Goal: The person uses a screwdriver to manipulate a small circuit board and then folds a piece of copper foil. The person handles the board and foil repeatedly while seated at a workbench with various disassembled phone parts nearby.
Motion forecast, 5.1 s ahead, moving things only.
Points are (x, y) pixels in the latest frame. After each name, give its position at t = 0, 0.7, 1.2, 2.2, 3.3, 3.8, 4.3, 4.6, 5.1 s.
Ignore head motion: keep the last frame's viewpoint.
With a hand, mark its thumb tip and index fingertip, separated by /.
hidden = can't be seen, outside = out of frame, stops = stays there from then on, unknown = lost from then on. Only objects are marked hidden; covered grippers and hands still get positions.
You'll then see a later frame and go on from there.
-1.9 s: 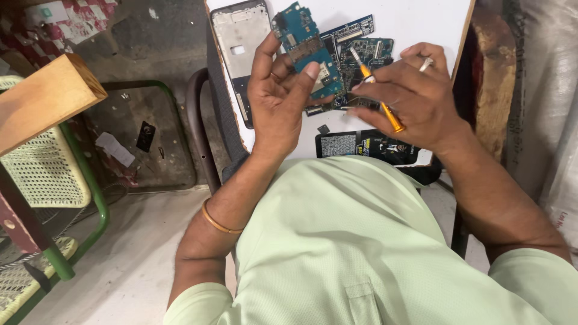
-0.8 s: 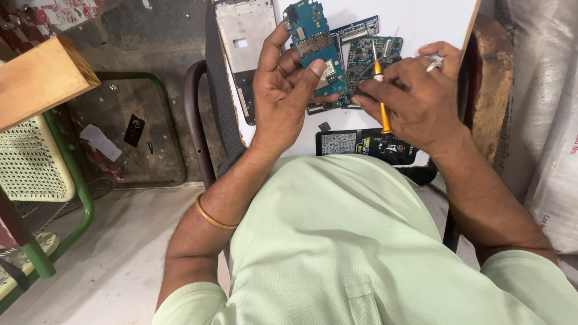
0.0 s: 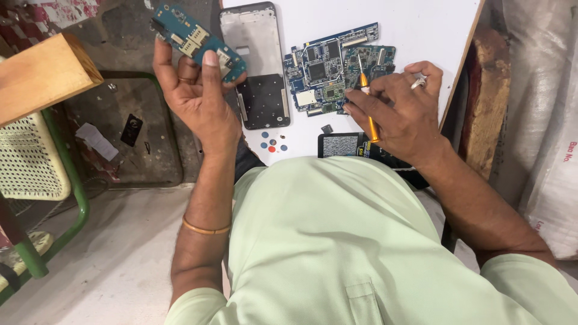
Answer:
small teal circuit board: (199, 41) (211, 34) (242, 27) (302, 90) (282, 60) (282, 55) (284, 50) (294, 54) (302, 57)
orange screwdriver: (368, 101) (373, 99) (392, 93) (374, 94) (403, 144) (392, 156) (378, 127) (375, 121) (368, 101)
silver and black phone frame: (256, 66) (256, 66) (256, 66) (299, 89) (272, 35) stops
large blue circuit board: (327, 70) (327, 70) (327, 70) (364, 82) (349, 36) stops
dark green circuit board with wire: (368, 74) (364, 78) (373, 74) hidden (389, 44) stops
black printed phone panel: (363, 149) (363, 149) (363, 149) (363, 149) (363, 149) (367, 141) (354, 114) (350, 110) (347, 113)
left hand: (211, 58)/(164, 30) (223, 54)/(179, 32) (248, 45)/(201, 13) (301, 104)/(284, 64) (285, 75)/(253, 35) (284, 72)/(254, 29) (287, 68)/(256, 27) (294, 71)/(263, 30) (303, 80)/(264, 22)
right hand: (348, 111)/(349, 96) (346, 116)/(358, 93) (357, 110)/(372, 87) (349, 113)/(351, 89) (387, 155)/(387, 139) (392, 163)/(377, 152) (366, 138)/(364, 119) (353, 135)/(359, 112) (353, 106)/(353, 97)

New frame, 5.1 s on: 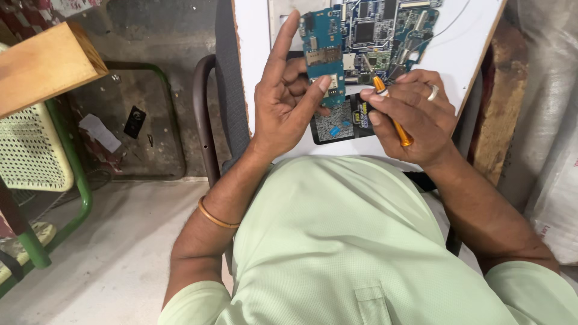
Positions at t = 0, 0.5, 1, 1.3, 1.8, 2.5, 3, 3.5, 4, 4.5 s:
small teal circuit board: (323, 57) (325, 50) (324, 52) (327, 54) (327, 55) (323, 46) (326, 46) (327, 44) (333, 57) (341, 67)
orange screwdriver: (388, 105) (397, 125) (385, 122) (382, 120) (382, 120) (388, 116) (380, 122) (386, 114) (391, 108) (383, 104)
left hand: (322, 81)/(287, 19) (326, 84)/(285, 25) (331, 86)/(288, 24) (334, 86)/(294, 24) (334, 87)/(295, 26) (323, 77)/(286, 18) (323, 76)/(286, 16) (324, 77)/(289, 15) (325, 83)/(303, 24) (331, 85)/(320, 34)
right hand: (371, 109)/(373, 100) (380, 129)/(377, 110) (371, 124)/(371, 111) (368, 126)/(366, 112) (368, 123)/(368, 111) (374, 117)/(372, 107) (364, 122)/(364, 115) (372, 113)/(367, 106) (379, 113)/(378, 100) (369, 113)/(368, 96)

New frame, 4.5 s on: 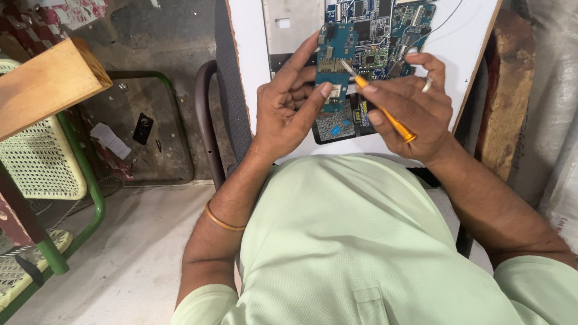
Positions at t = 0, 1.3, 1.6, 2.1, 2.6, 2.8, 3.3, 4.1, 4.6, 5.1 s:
small teal circuit board: (335, 67) (335, 74) (332, 73) (337, 99) (336, 100) (337, 101) (348, 103) (361, 83) (359, 81) (352, 87)
orange screwdriver: (379, 103) (386, 96) (391, 107) (395, 92) (394, 93) (396, 94) (408, 90) (401, 93) (399, 89) (390, 90)
left hand: (326, 85)/(313, 35) (325, 85)/(318, 45) (321, 82)/(314, 44) (328, 100)/(337, 77) (327, 98)/(337, 80) (328, 98)/(337, 79) (334, 106)/(341, 82) (336, 110)/(338, 69) (333, 107)/(335, 66) (332, 105)/(336, 78)
right hand: (366, 113)/(364, 95) (374, 104)/(371, 88) (379, 113)/(373, 102) (361, 110)/(373, 90) (361, 113)/(372, 98) (360, 115)/(372, 99) (374, 98)/(385, 90) (370, 106)/(383, 100) (375, 102)/(388, 99) (363, 113)/(373, 100)

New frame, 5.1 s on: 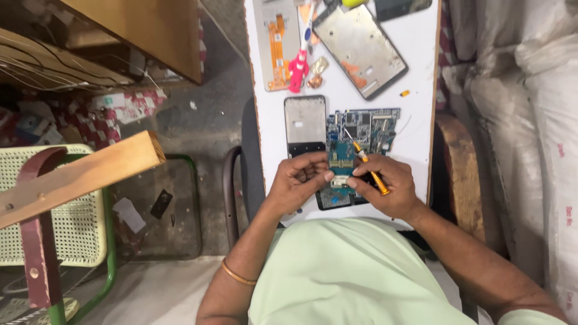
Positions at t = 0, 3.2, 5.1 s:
small teal circuit board: (341, 163) (260, 128) (264, 132)
orange screwdriver: (368, 165) (278, 142) (292, 151)
left hand: (328, 177)/(330, 157) (254, 137)/(252, 126) (260, 139)/(261, 129)
right hand: (351, 182)/(357, 172) outside unknown

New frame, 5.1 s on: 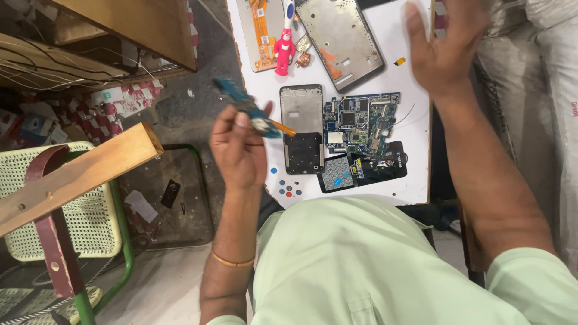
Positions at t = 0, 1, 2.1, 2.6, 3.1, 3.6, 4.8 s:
small teal circuit board: (247, 108) (306, 109) (342, 120) (336, 122) (341, 112) (326, 106) (331, 117)
orange screwdriver: (279, 126) (359, 107) (351, 161) (354, 152) (357, 143) (356, 125) (477, 28)
left hand: (243, 117)/(243, 106) (301, 124)/(301, 114) (325, 143)/(334, 138) (318, 139)/(327, 140) (323, 138)/(329, 128) (316, 136)/(320, 128) (274, 118)/(263, 110)

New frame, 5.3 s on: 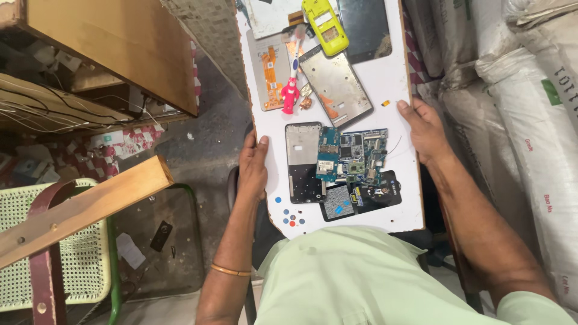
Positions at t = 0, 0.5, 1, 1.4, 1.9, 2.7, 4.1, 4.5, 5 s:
small teal circuit board: (328, 153) (359, 150) (415, 138) (417, 144) (414, 143) (411, 128) (400, 129) (368, 145) (340, 168)
white work board: (332, 104) (381, 105) (467, 100) (479, 114) (469, 119) (463, 103) (430, 97) (398, 99) (358, 113)
silver and black phone frame: (304, 162) (336, 155) (405, 125) (431, 121) (441, 122) (448, 100) (385, 98) (353, 122) (323, 152)
large blue circuit board: (356, 155) (392, 160) (452, 158) (458, 163) (454, 163) (454, 142) (429, 137) (402, 148) (377, 170)
dark green circuit board with wire: (374, 161) (406, 170) (452, 175) (450, 183) (445, 182) (444, 164) (445, 160) (418, 168) (396, 182)
black printed phone panel: (360, 196) (380, 204) (409, 195) (414, 196) (415, 194) (418, 176) (403, 176) (392, 188) (377, 204)
left hand: (265, 139)/(268, 127) (294, 114)/(298, 98) (365, 74)/(373, 58) (377, 63)/(387, 59) (376, 62)/(387, 59) (378, 67)/(370, 38) (356, 65)/(356, 55) (314, 92)/(316, 82) (276, 126)/(280, 115)
right hand: (403, 103)/(392, 102) (457, 116)/(446, 111) (544, 139)/(514, 129) (557, 149)/(520, 138) (543, 148)/(506, 140) (542, 127)/(502, 124) (523, 120)/(494, 119) (481, 100)/(457, 111) (433, 98)/(415, 112)

